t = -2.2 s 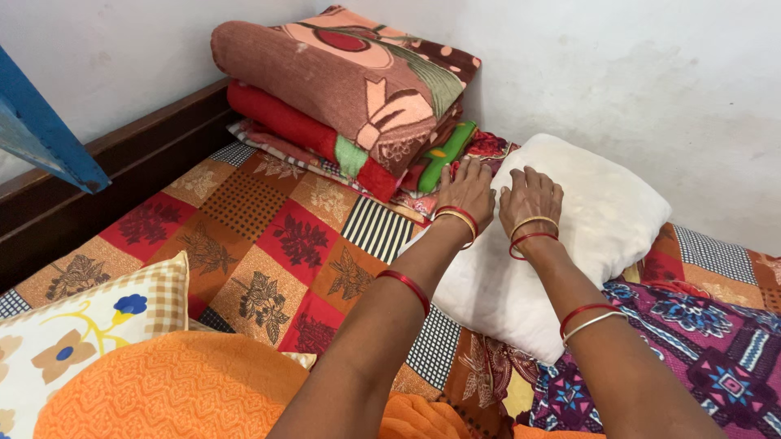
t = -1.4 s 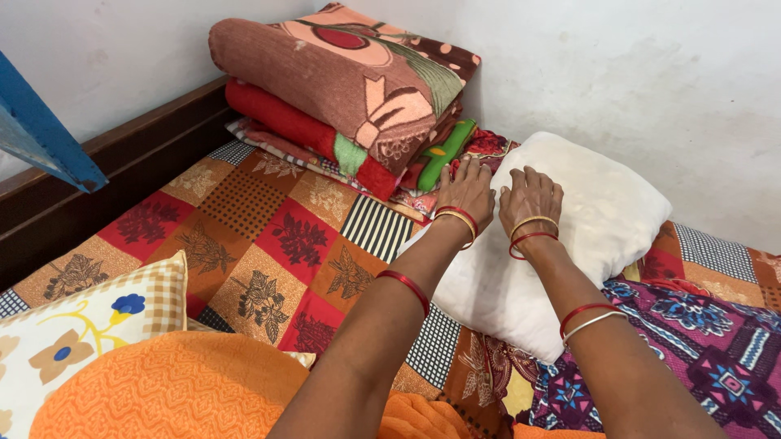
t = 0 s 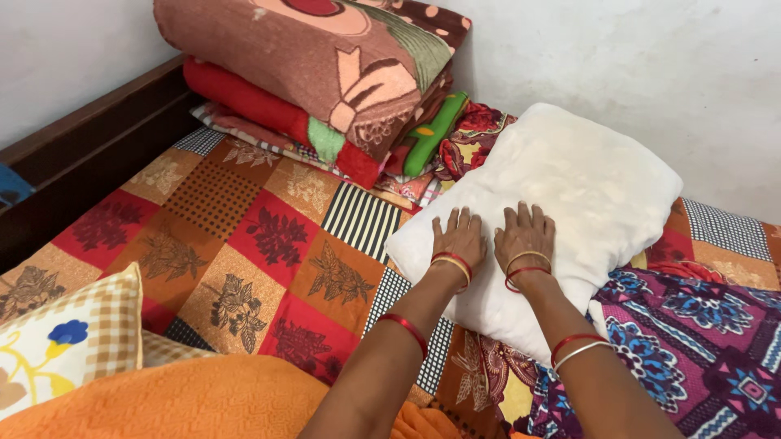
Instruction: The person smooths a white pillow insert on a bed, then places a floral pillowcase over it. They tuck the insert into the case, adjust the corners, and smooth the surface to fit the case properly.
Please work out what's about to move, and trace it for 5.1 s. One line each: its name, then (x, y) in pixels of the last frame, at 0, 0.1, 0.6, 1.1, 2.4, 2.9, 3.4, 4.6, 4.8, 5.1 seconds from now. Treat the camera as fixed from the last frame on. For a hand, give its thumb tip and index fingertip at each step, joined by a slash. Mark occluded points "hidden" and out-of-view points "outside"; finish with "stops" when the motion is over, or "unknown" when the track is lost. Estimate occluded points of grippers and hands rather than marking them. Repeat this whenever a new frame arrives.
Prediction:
white pillow insert: (547, 226) (546, 223) (543, 219) (544, 221) (448, 226) (439, 219) stops
left hand: (483, 239)/(474, 216) (479, 243)/(471, 221) (472, 244)/(458, 218) (446, 239)/(389, 241) (411, 213)/(403, 182) (410, 182)/(407, 155) (412, 185)/(414, 160) (424, 178)/(393, 148) (440, 202)/(431, 161) (453, 189)/(447, 157)
right hand: (496, 230)/(508, 206) (499, 231)/(509, 204) (503, 218)/(545, 189) (519, 214)/(542, 212) (413, 219)/(410, 188) (438, 186)/(441, 159) (456, 160)/(462, 140) (448, 169)/(455, 145) (491, 150)/(503, 132) (480, 163)/(487, 140)

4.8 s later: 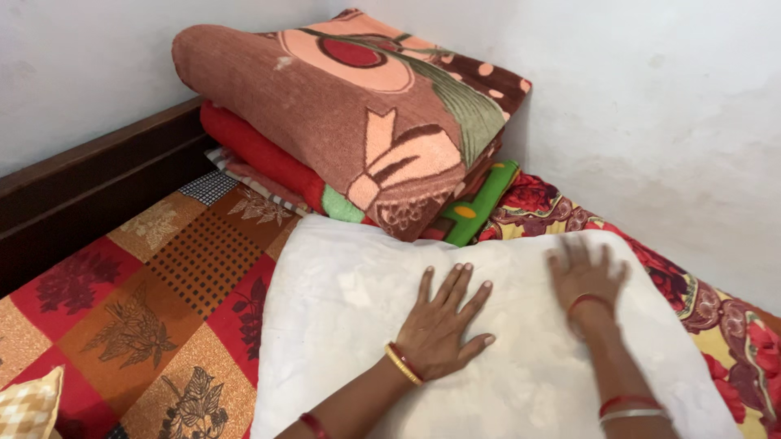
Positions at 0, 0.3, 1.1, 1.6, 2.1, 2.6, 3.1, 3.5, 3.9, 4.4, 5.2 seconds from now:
white pillow insert: (482, 348) (484, 346) (460, 344) (457, 348) (452, 352) (471, 347) (477, 342) (485, 348) (482, 346) (454, 335) (428, 330)
left hand: (484, 330)/(478, 273) (502, 312)/(498, 265) (505, 279)/(466, 240) (461, 277)/(422, 258) (446, 308)/(420, 257) (381, 282)/(342, 259) (438, 326)/(419, 269) (339, 287)/(292, 265) (315, 276)/(283, 280) (289, 270)/(282, 267) (382, 322)/(363, 276)
right hand: (550, 255)/(567, 232) (536, 269)/(546, 240) (611, 282)/(654, 283) (539, 252)/(568, 233) (578, 286)/(609, 281) (629, 290)/(681, 290) (520, 287)/(543, 257) (494, 290)/(526, 260) (353, 281)/(369, 238) (300, 310)/(296, 271) (398, 345)/(399, 299)

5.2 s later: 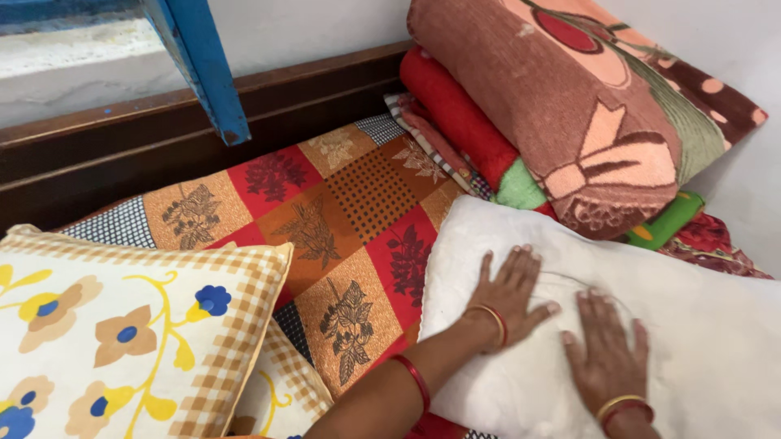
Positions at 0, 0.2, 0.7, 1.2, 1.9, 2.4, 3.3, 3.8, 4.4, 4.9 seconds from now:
white pillow insert: (610, 335) (615, 345) (638, 368) (641, 370) (639, 359) (637, 347) (642, 349) (704, 287) (611, 391) (617, 387)
left hand: (559, 310)/(543, 259) (612, 385)/(601, 321) outside/(632, 381) (642, 429)/(667, 360) (616, 303)/(608, 252) (583, 262)/(547, 226) outside (770, 425)/outside (640, 364)/(624, 313) (596, 280)/(576, 235)
right hand: (566, 337)/(584, 295) (602, 352)/(624, 312) (631, 402)/(652, 362) (699, 402)/(726, 365) (702, 298)/(727, 278) (675, 270)/(674, 267) (660, 289)/(684, 288) outside (637, 334)/(655, 299) (729, 319)/(765, 296)

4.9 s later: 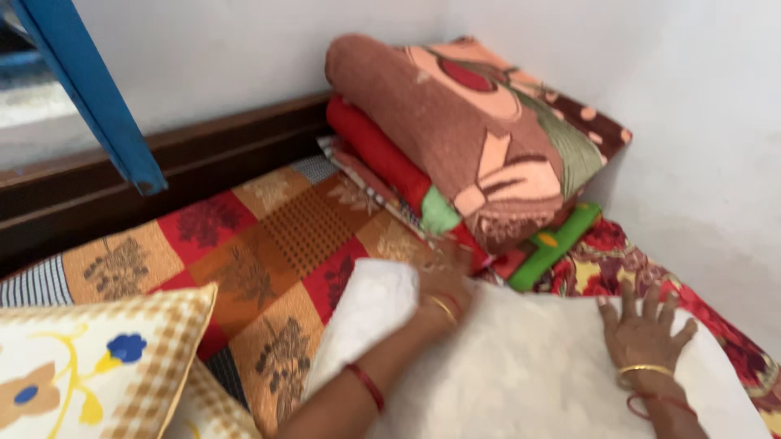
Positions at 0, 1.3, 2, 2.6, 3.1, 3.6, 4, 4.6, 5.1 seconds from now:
white pillow insert: (519, 372) (531, 368) (529, 366) (526, 367) (529, 357) (538, 380) (530, 387) stops
left hand: (488, 277)/(470, 239) (528, 364)/(507, 315) (495, 317)/(483, 282) (458, 317)/(446, 282) (440, 292)/(425, 269) (430, 278)/(430, 267) (505, 348)/(485, 301) (517, 354)/(505, 310) (515, 353)/(504, 308)
right hand: (599, 295)/(624, 270) (613, 324)/(639, 302) (629, 320)/(662, 303) (453, 349)/(467, 312) (438, 309)/(446, 276) (402, 373)/(410, 334) (556, 338)/(584, 312) (541, 327)/(559, 298) (592, 357)/(623, 330)

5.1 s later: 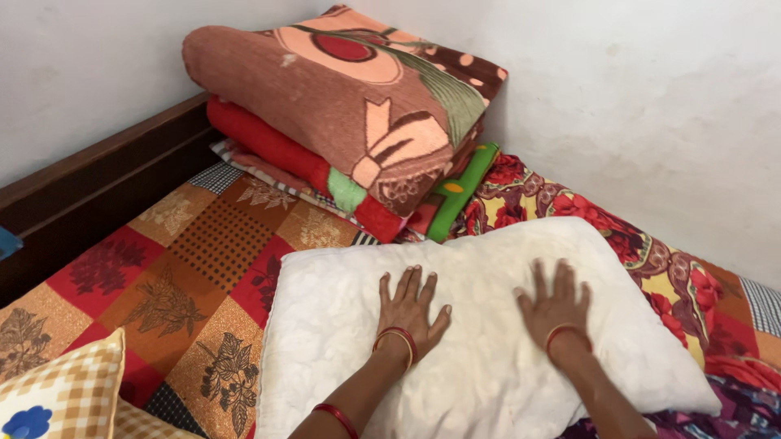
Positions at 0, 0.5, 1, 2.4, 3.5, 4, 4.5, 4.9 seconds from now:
white pillow insert: (470, 335) (476, 333) (478, 332) (464, 332) (471, 335) (464, 333) (450, 313) (445, 324)
left hand: (447, 310)/(431, 272) (477, 318)/(460, 277) (480, 308)/(467, 266) (388, 281)/(382, 253) (356, 269)/(329, 249) (328, 269)/(277, 280) (305, 181)/(273, 178) (433, 276)/(424, 242)
right hand: (520, 292)/(539, 261) (530, 290)/(563, 260) (584, 287)/(615, 267) (466, 278)/(477, 250) (520, 298)/(532, 261) (579, 267)/(621, 265) (600, 277)/(629, 286) (452, 270)/(462, 239)

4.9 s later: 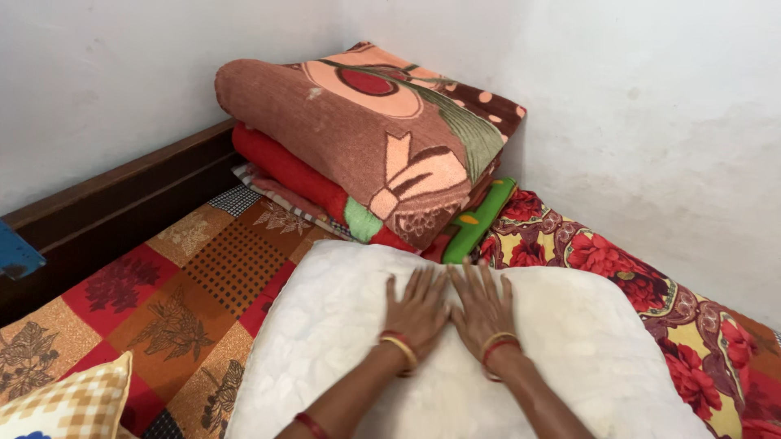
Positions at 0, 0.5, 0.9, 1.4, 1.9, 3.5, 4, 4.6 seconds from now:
white pillow insert: (458, 360) (454, 351) (455, 351) (456, 356) (455, 349) (446, 361) (446, 350) (450, 345)
red and yellow floral pillowcase: (635, 290) (635, 290) (635, 290) (635, 290) (659, 298) hidden (758, 387) (758, 387)
left hand: (447, 309)/(439, 273) (440, 280)/(422, 244) (418, 291)/(403, 258) (479, 336)/(457, 292) (504, 339)/(490, 298) (570, 392)/(562, 349) (492, 330)/(488, 297) (347, 271)/(286, 266)
right hand: (466, 303)/(477, 271) (486, 279)/(494, 248) (518, 291)/(537, 260) (625, 312)/(648, 308) (654, 331)/(675, 343) unknown

